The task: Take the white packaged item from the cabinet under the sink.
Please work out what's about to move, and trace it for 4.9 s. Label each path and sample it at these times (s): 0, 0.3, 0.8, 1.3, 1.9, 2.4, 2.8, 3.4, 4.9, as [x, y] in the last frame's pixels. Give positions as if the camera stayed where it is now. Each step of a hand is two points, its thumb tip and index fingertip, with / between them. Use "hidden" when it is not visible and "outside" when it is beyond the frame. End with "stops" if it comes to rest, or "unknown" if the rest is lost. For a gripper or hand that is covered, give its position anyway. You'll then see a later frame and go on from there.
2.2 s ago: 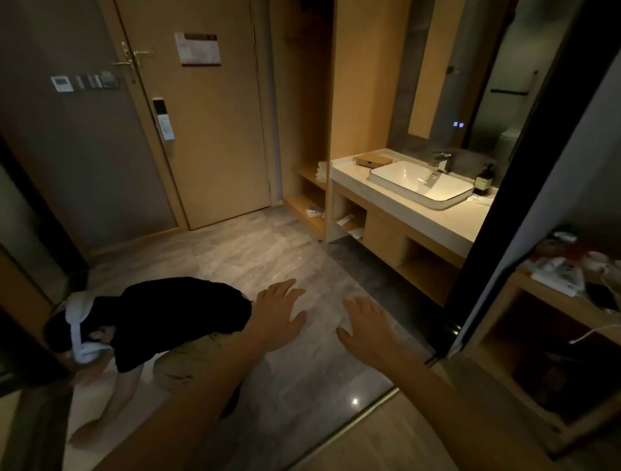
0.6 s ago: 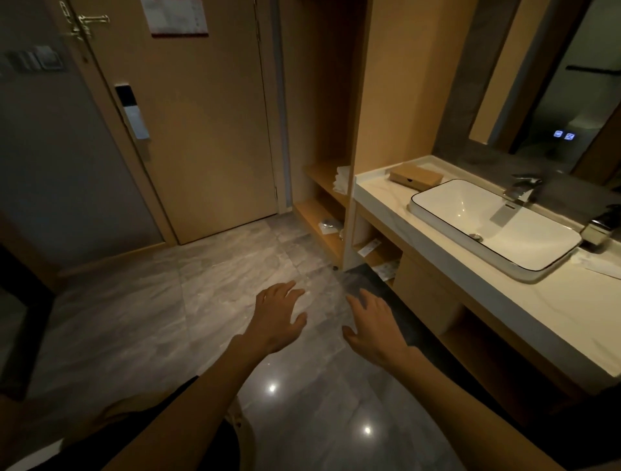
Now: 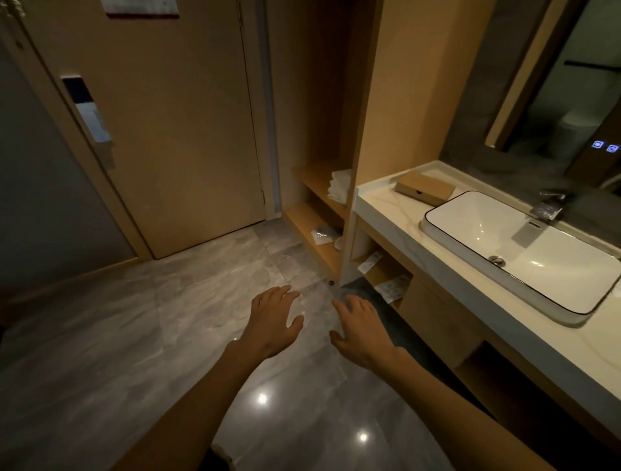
left hand: [302, 315]/[298, 289] [315, 275]/[312, 257] [317, 220]/[313, 210] [302, 194]/[303, 190] [317, 201]/[326, 194] [337, 203]/[344, 199] [349, 203]/[356, 201] [356, 219]/[365, 220] [366, 276]/[373, 274]
right hand: [324, 327]/[330, 299] [336, 290]/[339, 268] [332, 232]/[336, 217] [319, 216]/[324, 207] [327, 215]/[339, 208] [345, 222]/[358, 216] [357, 223]/[372, 220] [361, 231]/[375, 230] [365, 280]/[375, 276]

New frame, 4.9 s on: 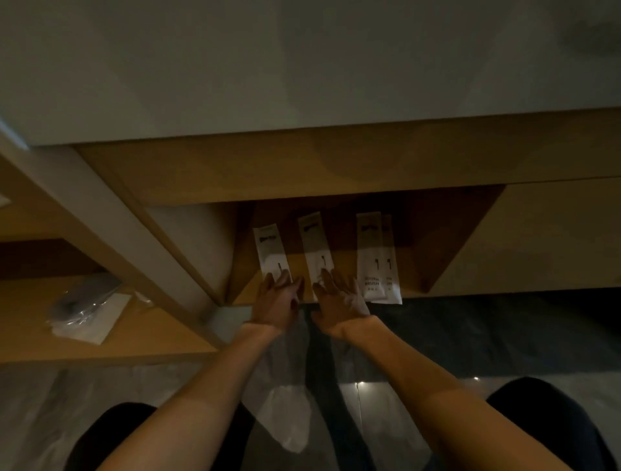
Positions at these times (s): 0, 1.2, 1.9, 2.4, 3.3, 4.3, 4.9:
white comb packet: [274, 259] [279, 263] [281, 265] [283, 264] [286, 275] [241, 295] hidden
white toothbrush packet: [317, 253] [307, 257] [300, 259] [293, 260] [293, 276] [246, 254] hidden
pair of white toiletry packets: [377, 258] [359, 261] [349, 263] [343, 264] [341, 271] [392, 204] hidden
left hand: [298, 299]/[304, 277] [314, 296]/[310, 272] [298, 304]/[298, 259] [293, 296]/[291, 260] [288, 312]/[285, 268] [223, 375]/[241, 288] unknown
right hand: [310, 309]/[311, 277] [340, 290]/[349, 259] [336, 294]/[349, 252] [338, 295]/[337, 254] [337, 301]/[336, 264] [359, 354]/[355, 288] unknown

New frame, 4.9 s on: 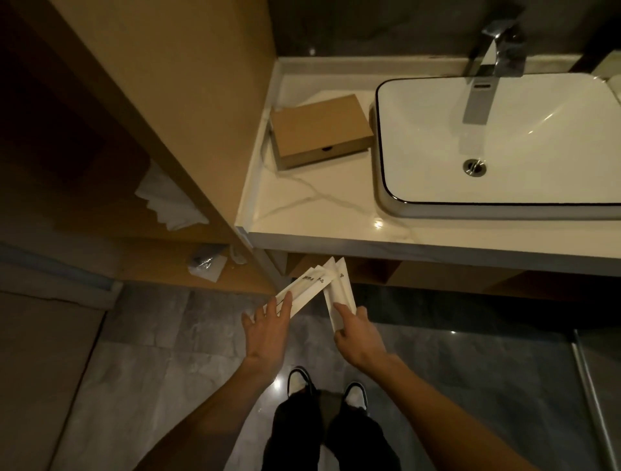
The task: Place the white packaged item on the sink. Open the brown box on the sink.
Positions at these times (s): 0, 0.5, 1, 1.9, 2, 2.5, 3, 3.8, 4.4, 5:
white comb packet: [289, 296] [303, 258] [316, 209] [301, 183] [302, 184] [298, 183] [296, 177] stops
white toothbrush packet: [300, 296] [316, 263] [328, 211] [311, 184] [312, 185] [314, 181] [305, 177] stops
pair of white toiletry packets: [341, 299] [356, 275] [355, 216] [347, 173] [348, 173] [349, 173] [335, 165] stops
left hand: [281, 330]/[285, 290] [292, 295]/[300, 250] [301, 250]/[314, 204] [290, 224]/[297, 188] [296, 224]/[300, 189] [323, 213]/[322, 189] [316, 200]/[314, 175] [302, 153]/[303, 132] [291, 159]/[304, 132] [300, 151]/[304, 121]
right hand: [334, 327]/[335, 300] [343, 292]/[345, 262] [352, 232]/[354, 212] [334, 211]/[352, 188] [336, 211]/[350, 190] [334, 219]/[336, 193] [329, 202]/[331, 184] [325, 152]/[318, 136] [323, 144]/[316, 117] [320, 139]/[320, 121]

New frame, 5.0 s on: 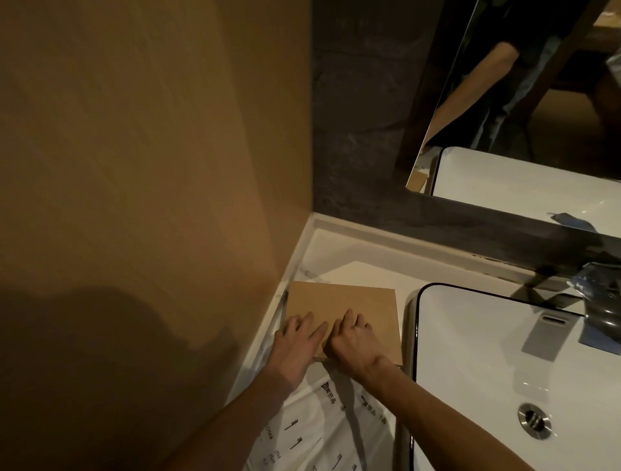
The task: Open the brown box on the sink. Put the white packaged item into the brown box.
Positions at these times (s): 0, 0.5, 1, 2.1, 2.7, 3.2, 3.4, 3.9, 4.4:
brown box with orange lining: [343, 320] [343, 319] [343, 320] [341, 328] [344, 315] [345, 303] [345, 302] stops
left hand: [312, 353]/[324, 316] [307, 356]/[324, 315] [305, 374]/[304, 330] [287, 387]/[296, 344] [291, 391]/[294, 343] [290, 391]/[291, 347] [295, 387]/[292, 346] [287, 397]/[299, 348] [284, 427]/[287, 397]
right hand: [339, 345]/[345, 318] [341, 343]/[345, 328] [339, 347]/[345, 326] [340, 317]/[347, 318] [338, 274]/[337, 236] [334, 265]/[337, 216] [335, 267]/[337, 216] [342, 306]/[347, 256] [352, 392]/[349, 344]

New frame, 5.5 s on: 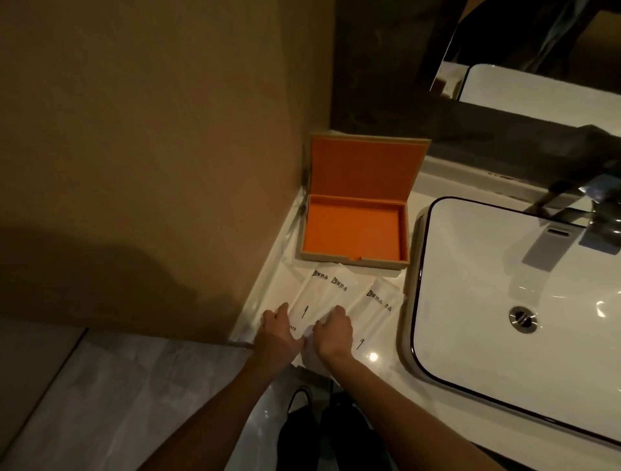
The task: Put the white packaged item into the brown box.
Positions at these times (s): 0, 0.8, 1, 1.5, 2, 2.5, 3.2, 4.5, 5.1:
white comb packet: [309, 303] [301, 306] [299, 305] [316, 288] [349, 240] [355, 227] [355, 222] [356, 215] [356, 215]
white toothbrush packet: [328, 308] [310, 320] [313, 322] [344, 297] [374, 273] [371, 257] [364, 257] [362, 240] [354, 248]
left hand: [310, 334]/[285, 303] [300, 344]/[283, 309] [294, 343]/[281, 308] [299, 326]/[294, 290] [330, 272]/[326, 242] [334, 247]/[335, 220] [334, 228]/[344, 207] [343, 248]/[349, 233] [350, 256]/[345, 235]
right hand: [322, 323]/[326, 318] [317, 320]/[313, 326] [320, 322]/[317, 323] [346, 303]/[344, 306] [379, 278]/[377, 279] [383, 257]/[382, 259] [376, 259]/[372, 259] [364, 236]/[368, 229] [352, 253]/[363, 236]

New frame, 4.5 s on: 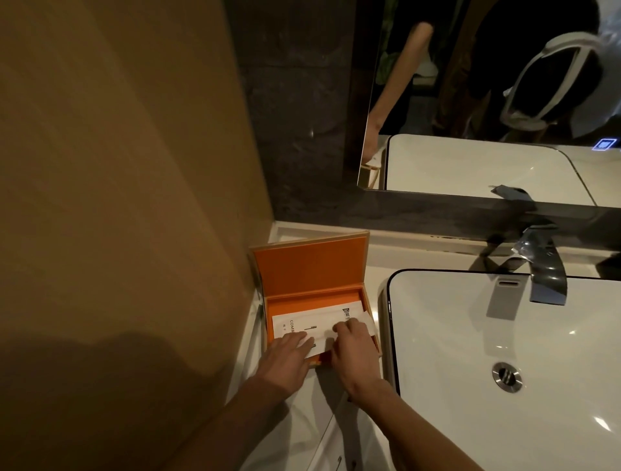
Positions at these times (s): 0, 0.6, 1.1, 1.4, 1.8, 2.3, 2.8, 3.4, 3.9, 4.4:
white toothbrush packet: [328, 337] [323, 346] [320, 341] [319, 345] [319, 343] [319, 329] stops
left hand: [311, 354]/[314, 332] [319, 361]/[310, 333] [325, 350]/[313, 320] [320, 347]/[312, 317] [310, 346]/[311, 315] [319, 349]/[312, 321] [319, 347]/[306, 340] [322, 395]/[321, 367] outside/[323, 441] outside/[332, 453]
right hand: [329, 338]/[332, 327] [321, 358]/[329, 331] [317, 351]/[327, 318] [327, 348]/[325, 312] [340, 355]/[327, 313] [322, 356]/[333, 349] [321, 349]/[332, 325] [343, 392]/[337, 374] outside/[358, 462] outside/[341, 470]

